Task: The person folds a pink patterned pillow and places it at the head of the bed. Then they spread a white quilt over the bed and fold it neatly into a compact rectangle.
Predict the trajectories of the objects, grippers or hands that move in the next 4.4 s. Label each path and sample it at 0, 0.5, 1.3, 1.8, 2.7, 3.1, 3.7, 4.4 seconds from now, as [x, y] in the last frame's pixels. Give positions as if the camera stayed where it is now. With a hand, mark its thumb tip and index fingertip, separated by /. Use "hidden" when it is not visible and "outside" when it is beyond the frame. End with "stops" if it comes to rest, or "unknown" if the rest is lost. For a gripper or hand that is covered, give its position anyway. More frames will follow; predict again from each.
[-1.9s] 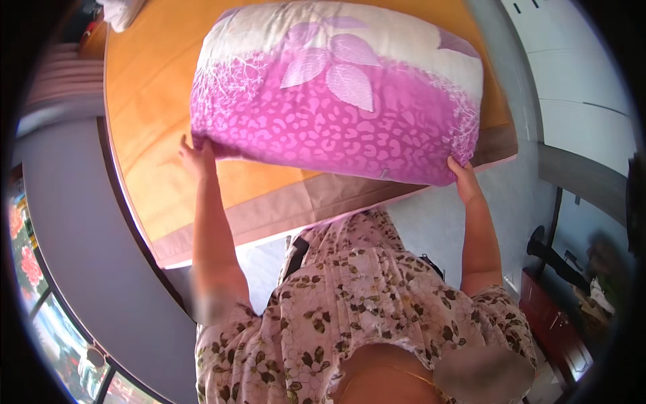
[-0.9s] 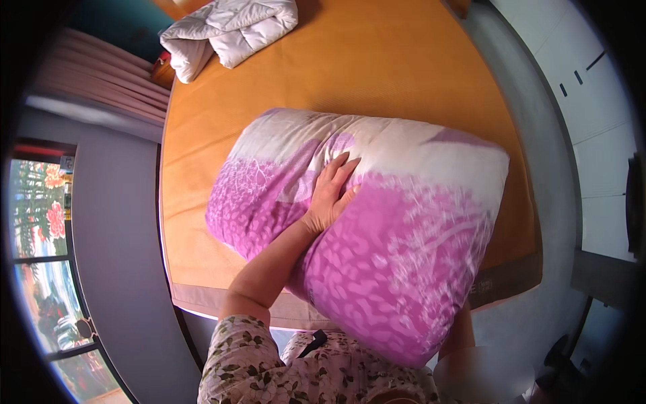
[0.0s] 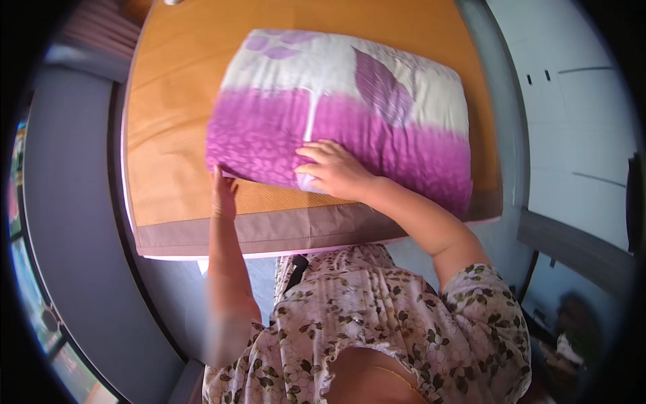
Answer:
pink and cream patterned quilt: [341, 116] [344, 124] [348, 125] [341, 124] [343, 121] [351, 113] [329, 120] [335, 122]
left hand: [215, 166]/[224, 161] [202, 147]/[213, 148] [224, 144]/[205, 136] [283, 122]/[271, 97] [272, 152]/[256, 133] [267, 159]/[248, 143] unknown
right hand: [311, 177]/[301, 163] [443, 175]/[434, 174] [453, 172]/[464, 165] [430, 143]/[447, 129] [441, 156]/[437, 154] [417, 140]/[421, 146] [421, 133]/[428, 131] [439, 166]/[447, 164]

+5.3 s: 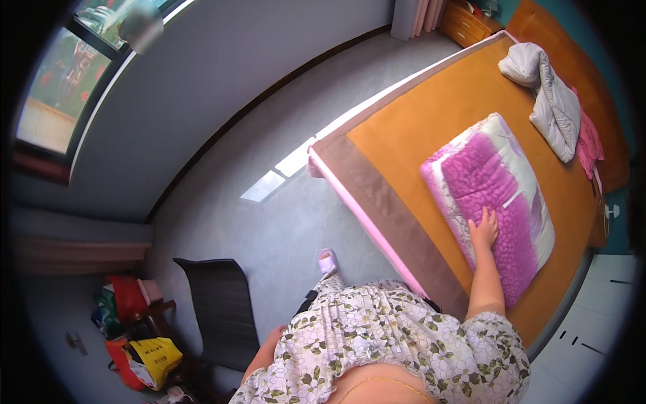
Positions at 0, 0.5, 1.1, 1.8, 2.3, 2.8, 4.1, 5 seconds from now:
pink and cream patterned quilt: [492, 202] [490, 196] [521, 225] stops
white quilt: [545, 96] [545, 96] [545, 96] [545, 96] [545, 96] [545, 96] [524, 97] [451, 136]
left hand: [290, 327]/[289, 326] [246, 186]/[248, 181] [220, 185]/[222, 184] [301, 110]/[301, 110] [326, 53]/[322, 53] [477, 29]/[484, 24] [537, 70]/[538, 78] [484, 69]/[477, 66]
right hand: [474, 222]/[488, 207] [444, 203]/[466, 207] [368, 192]/[374, 191] [391, 209]/[391, 213] [433, 125]/[432, 128] [445, 145]/[446, 152] [472, 80]/[472, 91] [484, 106]/[478, 115]

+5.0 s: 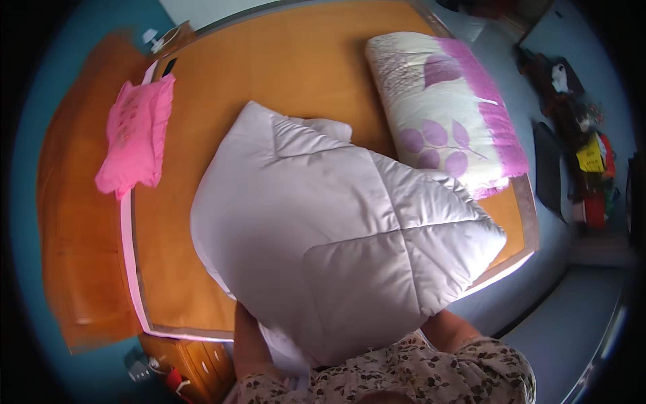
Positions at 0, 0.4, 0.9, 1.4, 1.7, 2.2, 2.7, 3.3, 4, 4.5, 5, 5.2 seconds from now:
pink and cream patterned quilt: [447, 109] [447, 109] [447, 123] [437, 134] [434, 130] [447, 126] [439, 128] [434, 120] [433, 146] [405, 149] [394, 142] [383, 142]
white quilt: [338, 237] [295, 103] [288, 65] [288, 65] [288, 65] [288, 65] [288, 65] [288, 65] [288, 65] [288, 65] [288, 65] [297, 50]
left hand: [231, 281]/[228, 288] [226, 128]/[224, 126] [356, 243]/[343, 232] [350, 250]/[335, 238] [360, 232]/[348, 222] [400, 174]/[394, 172] [410, 211]/[401, 206] [409, 189]/[396, 178] [419, 274]/[407, 260] [319, 200]/[305, 191] [389, 171]/[369, 158] [385, 172]/[365, 162]
right hand: [382, 259]/[385, 251] [322, 70]/[332, 62] [501, 155]/[513, 145] [500, 147]/[510, 146] [498, 143]/[505, 147] [499, 162]/[499, 166] [508, 171]/[502, 169] [493, 164]/[483, 163] [501, 179]/[491, 173] [470, 233]/[463, 237] [327, 86]/[309, 80] [332, 63]/[326, 54]

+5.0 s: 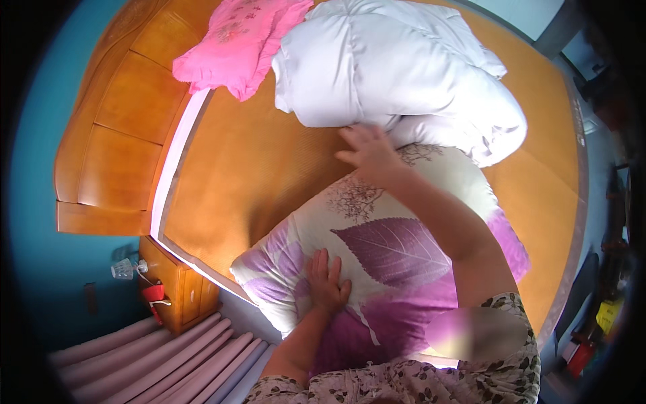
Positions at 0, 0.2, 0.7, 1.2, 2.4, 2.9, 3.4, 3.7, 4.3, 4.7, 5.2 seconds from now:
pink and cream patterned quilt: [384, 258] [370, 229] [384, 250] [368, 263] [192, 178] [218, 146] [290, 146] stops
white quilt: [394, 76] [402, 83] [445, 84] [445, 84] [445, 84] [445, 84] [445, 84] [456, 87] [504, 139] [521, 174] [521, 174]
left hand: [348, 280]/[338, 259] [345, 278]/[335, 258] [348, 277]/[336, 255] [338, 277]/[327, 254] [256, 222]/[227, 198] [208, 184]/[188, 162] [377, 268]/[369, 246] [374, 267]/[365, 243] [370, 265]/[362, 240] [370, 265]/[365, 243] [390, 368]/[390, 357]
right hand: [358, 168]/[348, 150] [403, 134]/[407, 119] [507, 223]/[510, 216] [442, 307]/[439, 300] [261, 243]/[266, 244] [425, 249]/[433, 232] [435, 232]/[447, 218] [497, 138]/[485, 143] [575, 246]/[574, 245] outside/[444, 402] outside

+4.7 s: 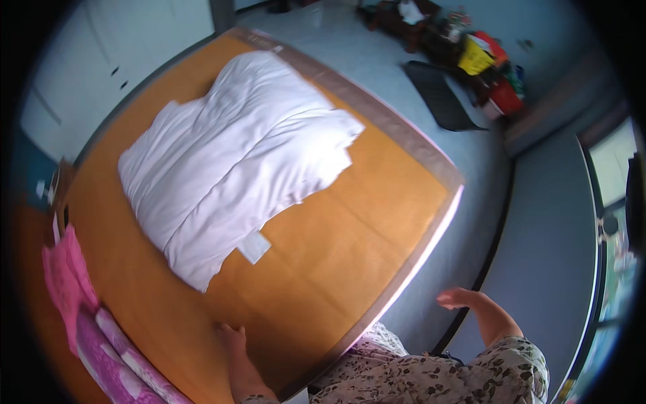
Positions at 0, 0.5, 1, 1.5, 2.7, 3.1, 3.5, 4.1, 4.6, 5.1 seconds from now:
left hand: [254, 329]/[236, 323] [350, 357]/[342, 351] [411, 286]/[402, 285] [456, 190]/[448, 190] [433, 125]/[426, 130] [412, 100]/[406, 106] [414, 109]/[412, 118] [331, 81]/[329, 91] [280, 54]/[272, 59] [261, 78]/[251, 80]
right hand: [449, 302]/[448, 300] [486, 377]/[485, 376] [518, 309]/[516, 308] [531, 258]/[528, 258] [481, 110]/[477, 111] [454, 82]/[452, 81] [395, 42]/[394, 44] [366, 34]/[362, 35] [321, 18]/[320, 20] [309, 19]/[308, 22]

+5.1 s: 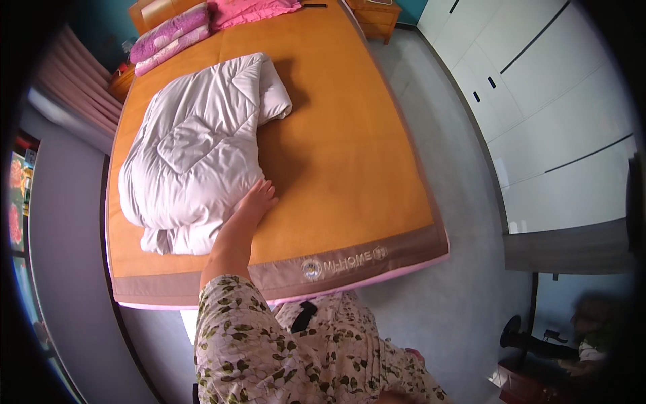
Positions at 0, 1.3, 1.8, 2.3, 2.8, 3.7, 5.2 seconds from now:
white quilt: [199, 157] [210, 144] [208, 150] [225, 132] [232, 128] [230, 116] outside
left hand: [261, 207]/[272, 196] [293, 204]/[291, 206] [308, 199]/[305, 202] [319, 198]/[317, 196] [337, 179]/[336, 181] [354, 119]/[343, 135] unknown
right hand: [408, 353]/[408, 348] [515, 272]/[511, 271] [509, 259]/[506, 261] [495, 167]/[492, 168] [469, 108]/[467, 111] [348, 32]/[348, 34] outside

